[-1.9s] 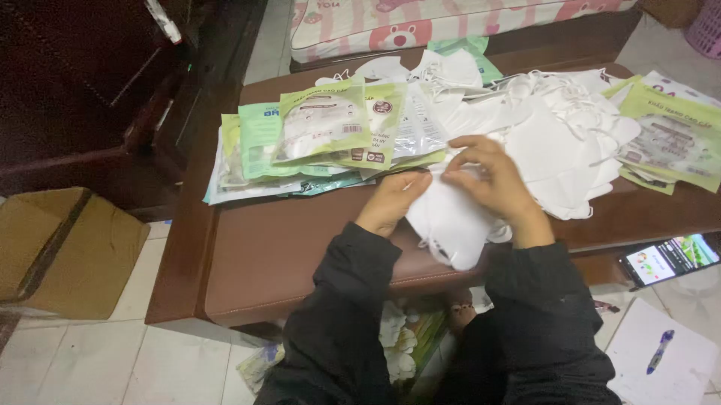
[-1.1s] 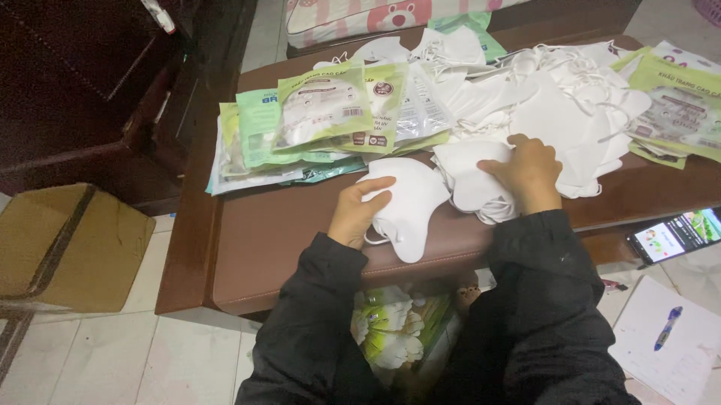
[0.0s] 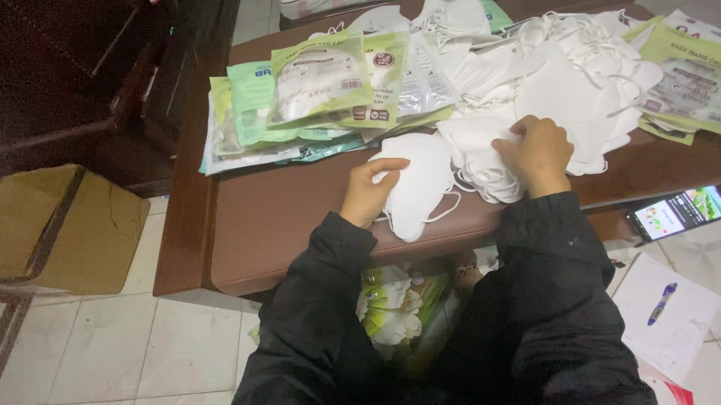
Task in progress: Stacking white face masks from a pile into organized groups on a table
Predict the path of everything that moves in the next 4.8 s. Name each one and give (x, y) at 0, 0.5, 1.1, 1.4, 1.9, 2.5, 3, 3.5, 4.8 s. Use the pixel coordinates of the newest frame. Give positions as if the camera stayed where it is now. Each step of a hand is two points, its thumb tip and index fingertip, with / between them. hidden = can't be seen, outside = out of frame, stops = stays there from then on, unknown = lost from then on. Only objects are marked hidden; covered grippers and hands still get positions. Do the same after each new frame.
white face mask: (479, 146) (427, 173) (416, 183) (410, 180) hidden hidden hidden hidden hidden
white face mask: hidden hidden (479, 143) (492, 132) (412, 172) (406, 173) hidden hidden hidden
white face mask: hidden hidden hidden hidden hidden (475, 141) (438, 149) (408, 170) hidden
white face mask: hidden hidden hidden hidden hidden hidden hidden (478, 147) (415, 161)
left hand: (398, 173)/(407, 161) (394, 149)/(407, 160) (398, 173)/(395, 148) (388, 171)/(394, 160) (391, 167)/(379, 140) (390, 172)/(394, 162) (380, 145)/(390, 155) (386, 169)/(381, 140) (396, 165)/(393, 160)
right hand: (498, 144)/(516, 131) (439, 148)/(442, 135) (498, 139)/(530, 118) (520, 116)/(527, 107) (450, 130)/(458, 121) (508, 131)/(514, 126) (479, 121)/(479, 113) (494, 149)/(519, 128) (445, 149)/(466, 137)

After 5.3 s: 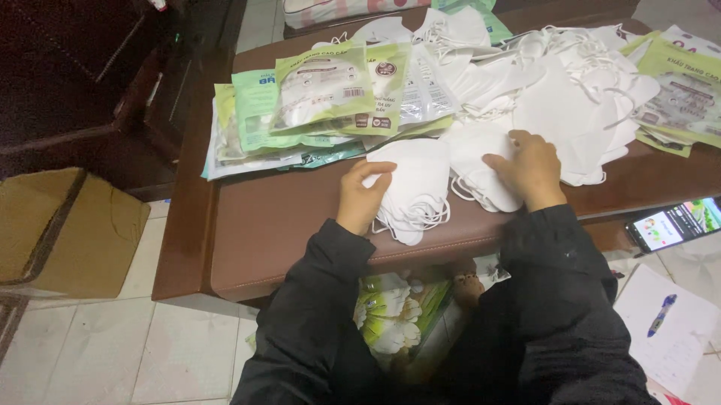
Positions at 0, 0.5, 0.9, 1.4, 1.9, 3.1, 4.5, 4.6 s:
white face mask: (479, 158) (483, 149) (411, 173) (415, 177) hidden hidden hidden hidden
white face mask: hidden hidden hidden (476, 158) (499, 138) (415, 181) hidden hidden
white face mask: hidden hidden hidden hidden hidden hidden (427, 163) (415, 175)
left hand: (389, 176)/(393, 165) (384, 174)/(386, 165) (396, 168)/(393, 165) (389, 168)/(387, 169) (384, 177)/(384, 162) (397, 169)/(390, 167) (393, 152)/(398, 159) (400, 166)/(394, 164)
right hand: (488, 157)/(513, 135) (497, 128)/(514, 124) (422, 163)/(425, 155) (488, 158)/(511, 141) (522, 123)/(533, 118) (524, 120)/(551, 103) (443, 158)/(458, 142) (428, 166)/(441, 151)

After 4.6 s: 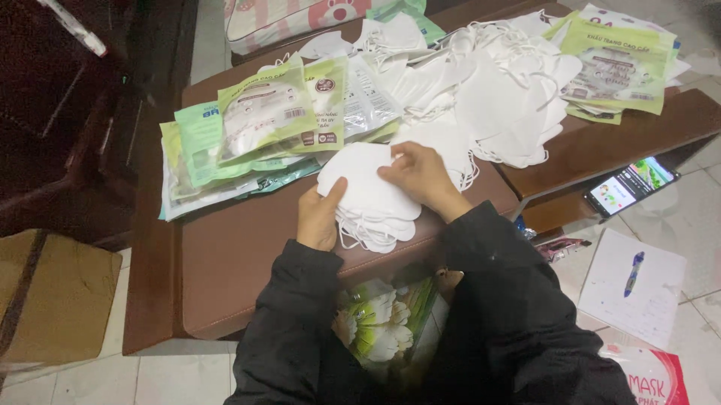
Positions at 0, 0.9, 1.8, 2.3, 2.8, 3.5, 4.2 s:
white face mask: hidden (426, 154) (368, 177) (367, 178) (364, 178) hidden hidden
white face mask: hidden hidden (430, 156) (427, 156) (431, 113) (369, 177) (369, 177)
white face mask: hidden hidden hidden hidden hidden (430, 143) (442, 123)
right hand: (379, 171)/(390, 154) (449, 146)/(471, 122) (442, 148)/(468, 128) (440, 150)/(456, 143) (452, 109)/(459, 109) (431, 139)/(459, 122) (478, 102)/(473, 98)

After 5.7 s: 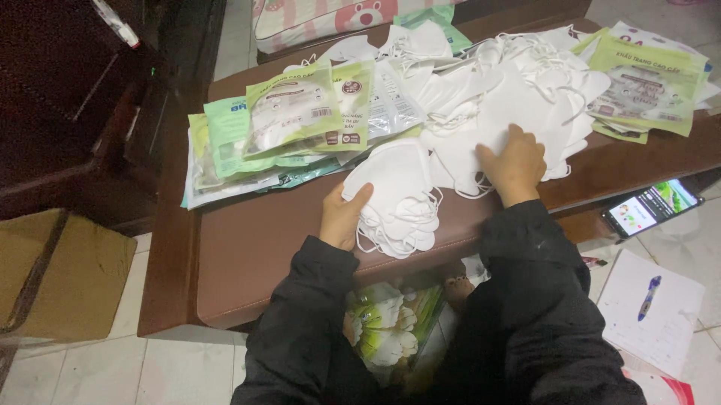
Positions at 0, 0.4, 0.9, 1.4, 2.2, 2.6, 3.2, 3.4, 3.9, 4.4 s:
stack of white face masks: (394, 199) (398, 199) (401, 213) (401, 215) (400, 215) (397, 204) (401, 199) (427, 197) (453, 168) (451, 169)
white face mask: (462, 155) (468, 145) (399, 163) (404, 161) (400, 163) (391, 177) (398, 172) hidden hidden hidden
white face mask: hidden hidden hidden hidden hidden hidden (482, 111) (439, 140) (449, 136) (448, 136)
left hand: (377, 184)/(364, 177) (372, 193)/(358, 166) (374, 192)/(361, 165) (374, 189)/(361, 174) (367, 192)/(386, 196) (376, 190)/(372, 186) (379, 186)/(375, 181) (403, 172)/(398, 167) (434, 148)/(428, 148) (427, 152)/(422, 150)
right hand: (481, 148)/(513, 129) (486, 133)/(507, 118) (414, 157)/(426, 138) (418, 153)/(424, 143) (416, 155)/(420, 147) (415, 160)/(427, 141) (502, 108)/(510, 111) (463, 134)/(468, 136) (531, 140)/(549, 142) (503, 145)/(517, 151)

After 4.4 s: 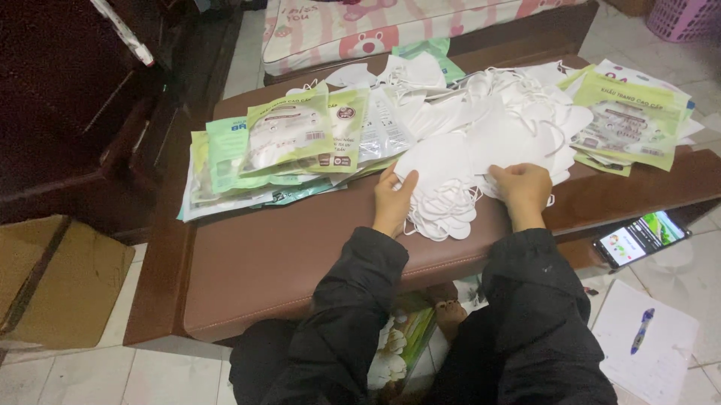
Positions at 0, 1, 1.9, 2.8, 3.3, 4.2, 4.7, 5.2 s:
stack of white face masks: (439, 191) (410, 217) stops
white face mask: hidden (413, 200) (361, 220) hidden hidden hidden hidden hidden
white face mask: hidden hidden (412, 161) (364, 209) hidden hidden hidden hidden
white face mask: hidden hidden hidden (441, 169) (385, 189) (363, 209) hidden hidden
white face mask: hidden hidden hidden hidden hidden (435, 182) (411, 174) (392, 189)
left hand: (417, 174)/(413, 172) (406, 175)/(405, 177) (344, 213)/(347, 201) (343, 212)/(345, 200) (347, 198)/(350, 199) (348, 214)/(350, 202) (348, 199)/(354, 201) (345, 200)/(351, 200)
right hand: (491, 171)/(505, 176) (426, 162)/(427, 158) (441, 149)/(447, 137) (467, 167)/(473, 156) (405, 179)/(408, 179) (454, 179)/(477, 154) (440, 165)/(447, 160) (418, 179)/(424, 175)

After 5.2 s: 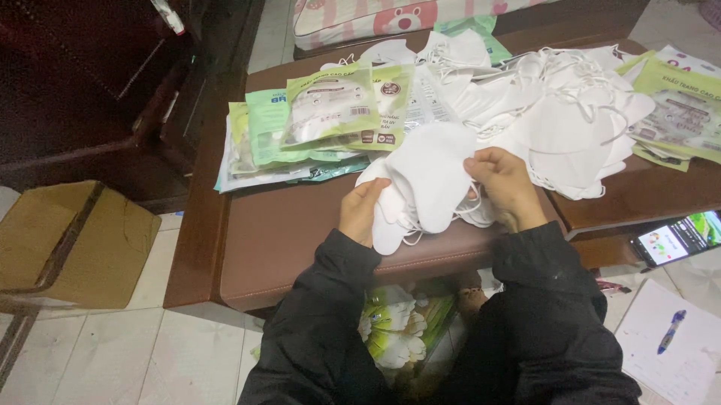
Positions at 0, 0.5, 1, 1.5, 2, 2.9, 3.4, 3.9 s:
white face mask: (434, 172) (442, 154) (401, 194) (401, 194) (400, 194) hidden hidden hidden
white face mask: hidden hidden (469, 170) (474, 171) (481, 150) (404, 192) (404, 193) hidden
white face mask: hidden hidden hidden hidden hidden (471, 173) (489, 144) (411, 195)
left hand: (385, 180)/(389, 181) (379, 191)/(381, 173) (382, 185)/(380, 191) (383, 188)/(382, 193) (382, 187)/(381, 192) (387, 184)/(380, 182) stops
right hand: (464, 162)/(470, 159) (470, 156)/(475, 154) (487, 154)/(495, 150) (501, 172)/(501, 170) (505, 152)/(517, 139) (478, 176)/(504, 157) (509, 142)/(519, 137) (464, 161)/(476, 157)

